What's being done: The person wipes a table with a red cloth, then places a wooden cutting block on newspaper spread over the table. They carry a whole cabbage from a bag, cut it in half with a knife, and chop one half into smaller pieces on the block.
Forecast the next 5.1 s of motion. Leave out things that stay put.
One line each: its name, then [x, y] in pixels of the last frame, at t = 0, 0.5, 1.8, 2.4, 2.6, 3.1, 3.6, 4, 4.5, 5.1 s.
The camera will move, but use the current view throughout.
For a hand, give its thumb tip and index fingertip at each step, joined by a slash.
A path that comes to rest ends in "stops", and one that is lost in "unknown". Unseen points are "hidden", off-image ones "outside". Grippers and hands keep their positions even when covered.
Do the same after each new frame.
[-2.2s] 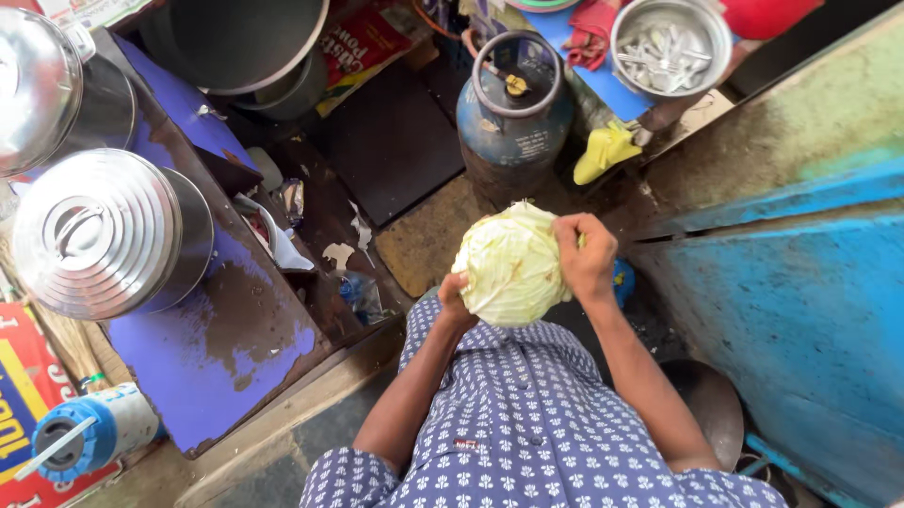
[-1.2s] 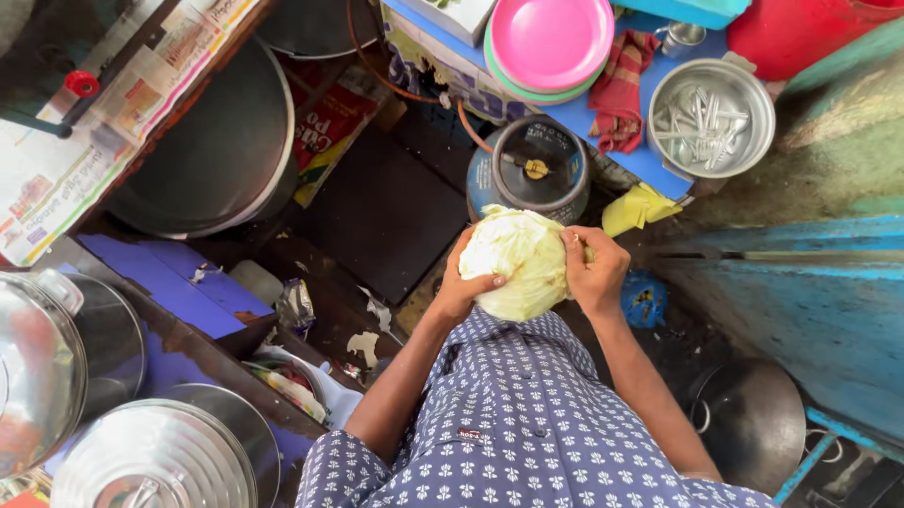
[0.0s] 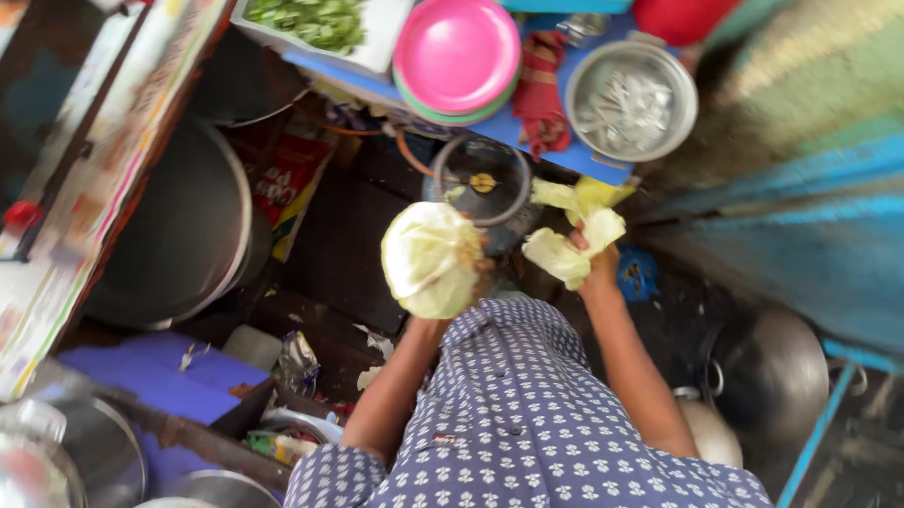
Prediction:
pale green cabbage: [431, 260] [386, 300] [548, 219] [410, 222] [402, 216] [502, 219] [573, 337] [622, 453] [717, 494] [683, 466]
bunch of outer cabbage leaves: [573, 236] [715, 423] hidden hidden hidden hidden hidden hidden hidden hidden
left hand: [439, 247]/[462, 222] [394, 277]/[418, 257] [382, 282]/[370, 275] [364, 198]/[421, 178] [348, 207]/[387, 164] [441, 220]/[473, 164] [545, 298]/[580, 300] [626, 407]/[641, 426] [716, 452]/[716, 457] [679, 492]/[659, 422]
right hand: [589, 216]/[582, 214] [710, 359]/[709, 356] [583, 201]/[537, 196] [430, 255]/[411, 223] [435, 250]/[419, 233] [525, 273]/[540, 193] [579, 388]/[631, 368] outside outside outside

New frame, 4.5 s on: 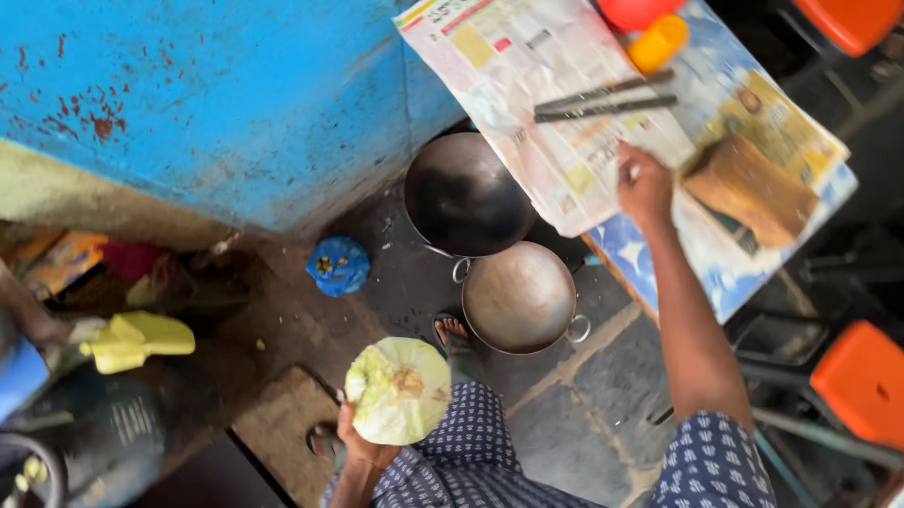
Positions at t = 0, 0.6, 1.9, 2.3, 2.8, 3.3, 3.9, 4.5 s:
pale green cabbage: [398, 389] [299, 455] [190, 495] [139, 446] [99, 386] [96, 350] [74, 378] [92, 374]
long black-handled knife: [605, 109] [585, 119] outside [88, 445] [45, 370] [111, 254] [1, 390] [54, 308]
left hand: [332, 392]/[383, 362] outside/[268, 444] outside/[184, 481] [135, 476]/[133, 440] [91, 419]/[100, 379] [77, 401]/[104, 342] [74, 403]/[72, 380] [88, 410]/[85, 377]
right hand: [617, 158]/[613, 141] [624, 118]/[619, 107] outside/[198, 495] [152, 421]/[163, 398] [110, 351]/[123, 330] [121, 259]/[139, 252] [70, 359]/[85, 338] [107, 290]/[133, 274]

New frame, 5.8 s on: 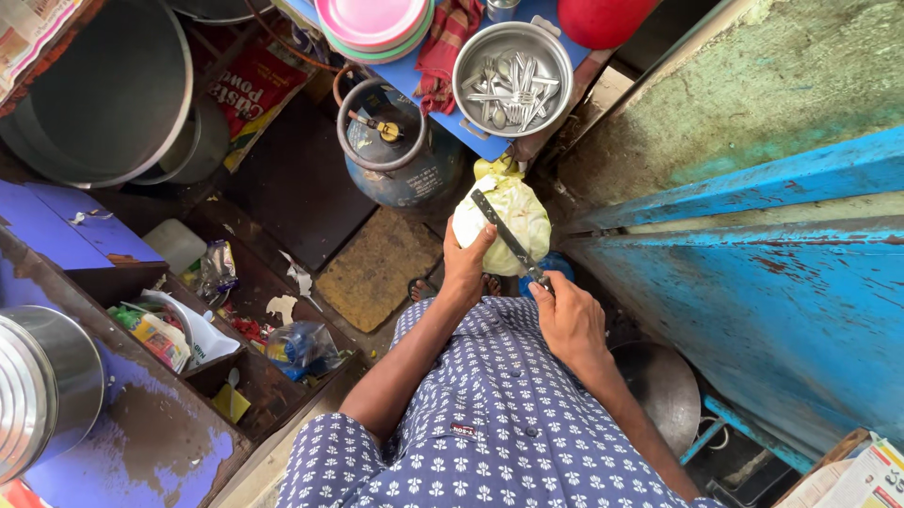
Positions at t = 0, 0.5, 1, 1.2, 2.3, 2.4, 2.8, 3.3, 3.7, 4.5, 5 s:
pale green cabbage: [501, 224] [499, 224] [498, 241] [492, 255] [410, 353] [421, 350] [430, 324] [407, 290] [430, 233] [417, 232] [432, 276]
long black-handled knife: [510, 240] [527, 234] [563, 198] [527, 188] [510, 281] [491, 311] [503, 240] [592, 120] [491, 152] [575, 141] [411, 153]
left hand: [493, 227]/[477, 207] [488, 228]/[472, 208] [480, 252]/[465, 217] [483, 270]/[466, 227] [386, 373]/[391, 317] [393, 376]/[399, 317] [367, 346]/[418, 284] [350, 305]/[400, 247] [378, 271]/[415, 221] [387, 253]/[400, 223] [432, 338]/[377, 276]
right hand: [534, 281]/[542, 275] [559, 275]/[567, 276] [566, 247]/[575, 225] [529, 245]/[539, 216] [503, 327]/[508, 301] [468, 334]/[475, 299] [480, 274]/[483, 275] [595, 163]/[612, 140] [485, 226]/[472, 217] [569, 191]/[566, 178] [447, 212]/[404, 220]

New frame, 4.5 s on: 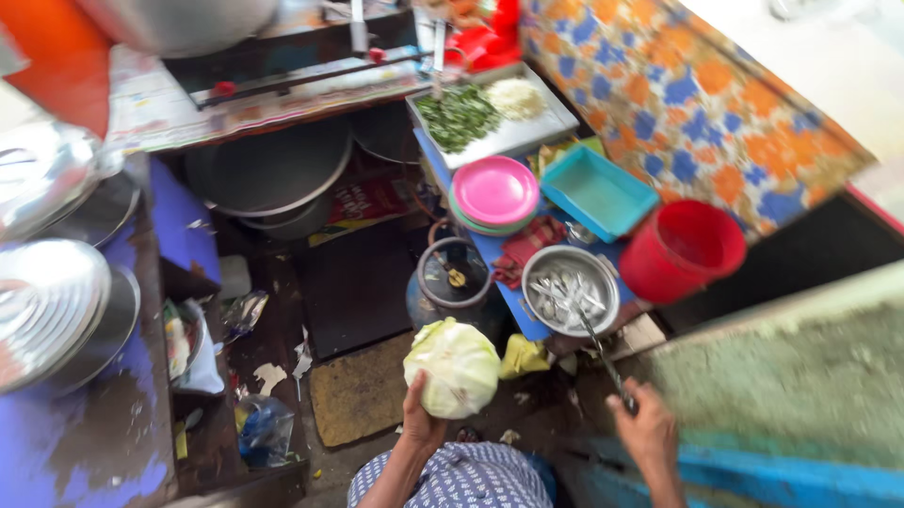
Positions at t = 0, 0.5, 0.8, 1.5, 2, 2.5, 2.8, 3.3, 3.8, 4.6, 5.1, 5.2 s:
pale green cabbage: [452, 368] [456, 408] [299, 486] outside outside outside outside outside outside outside outside outside
long black-handled knife: [606, 360] [483, 307] [344, 437] outside outside outside outside outside outside outside outside outside
left hand: [422, 373]/[440, 355] [435, 462]/[424, 383] outside/[263, 494] outside outside outside outside outside outside outside outside outside
right hand: [589, 398]/[588, 386] [491, 363]/[449, 353] [330, 477]/[305, 414] outside outside outside outside outside outside outside outside outside

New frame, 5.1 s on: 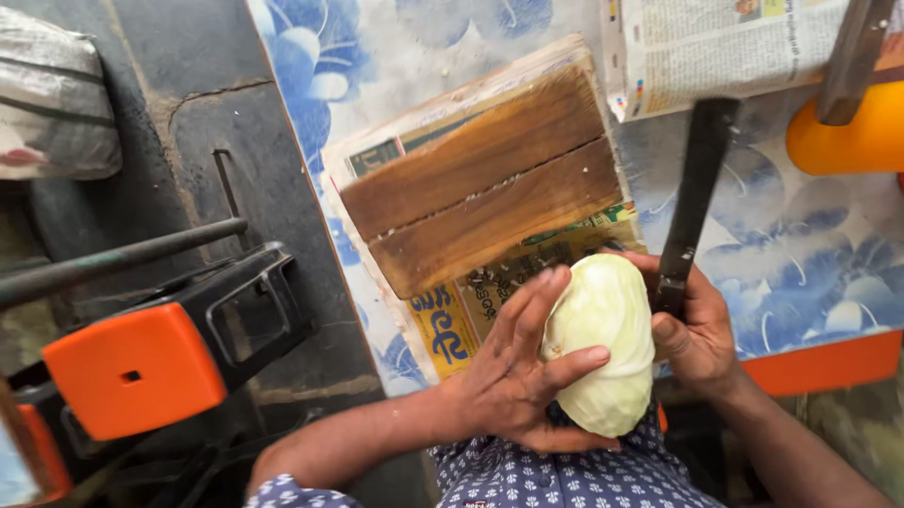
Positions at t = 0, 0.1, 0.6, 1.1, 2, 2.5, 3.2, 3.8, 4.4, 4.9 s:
pale green cabbage: [600, 343] [601, 333] [596, 317] [621, 317] [640, 310] [662, 307] [639, 277] [646, 342] [657, 326] [697, 305]
long black-handled knife: [692, 212] [667, 189] [683, 286] [661, 300] [686, 302] [664, 269] [658, 319] [683, 372] [683, 340] [710, 363]
left hand: [601, 440]/[600, 350] [603, 432]/[598, 341] [616, 340]/[567, 271] [648, 316]/[607, 280] [675, 311]/[632, 269] [704, 320]/[651, 263] [690, 292]/[600, 204] [690, 343]/[599, 272] [703, 326]/[594, 233] [746, 341]/[718, 255]
right hand: [657, 321]/[635, 255] [652, 302]/[633, 245] [677, 385]/[673, 350] [669, 399]/[683, 359] [675, 411]/[706, 389] [655, 358]/[696, 335] [639, 359]/[674, 334] [669, 412]/[707, 390] [665, 368]/[699, 337] [687, 392]/[719, 365]

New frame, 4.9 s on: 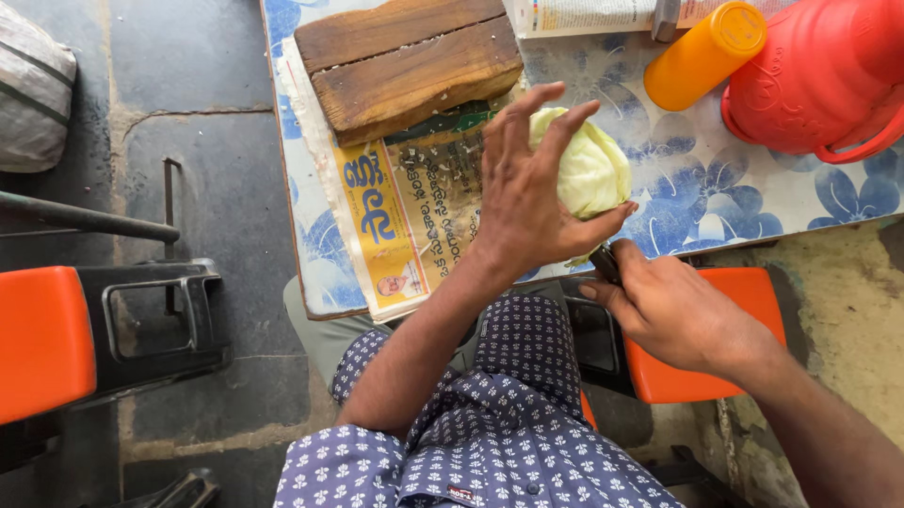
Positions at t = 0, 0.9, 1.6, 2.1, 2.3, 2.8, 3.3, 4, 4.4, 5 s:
pale green cabbage: [579, 169] [537, 147] [563, 150] [538, 162] [534, 164] [531, 178] [524, 180] [531, 127] [519, 136] [775, 92]
long black-handled knife: [603, 260] [572, 242] [594, 246] [547, 247] [545, 242] [563, 242] [540, 255] [585, 72] [601, 80] [857, 179]
smaller cut cabbage half: hidden hidden hidden hidden hidden hidden hidden [483, 215] [429, 214] [615, 133]
left hand: [621, 209]/[585, 106] [586, 158]/[518, 58] [603, 172]/[586, 117] [570, 151]/[551, 101] [563, 140]/[544, 90] [587, 168]/[566, 127] [557, 152]/[550, 122] [516, 191]/[528, 105] [434, 234]/[350, 154] [603, 148]/[585, 55]
right hand: [586, 285]/[612, 267] [565, 275]/[596, 255] [597, 298]/[635, 277] [544, 278]/[575, 257] [540, 272]/[573, 251] [573, 292]/[606, 268] [543, 289]/[566, 263] [556, 178]/[586, 153] [550, 142]/[561, 133] [789, 142]/[829, 114]

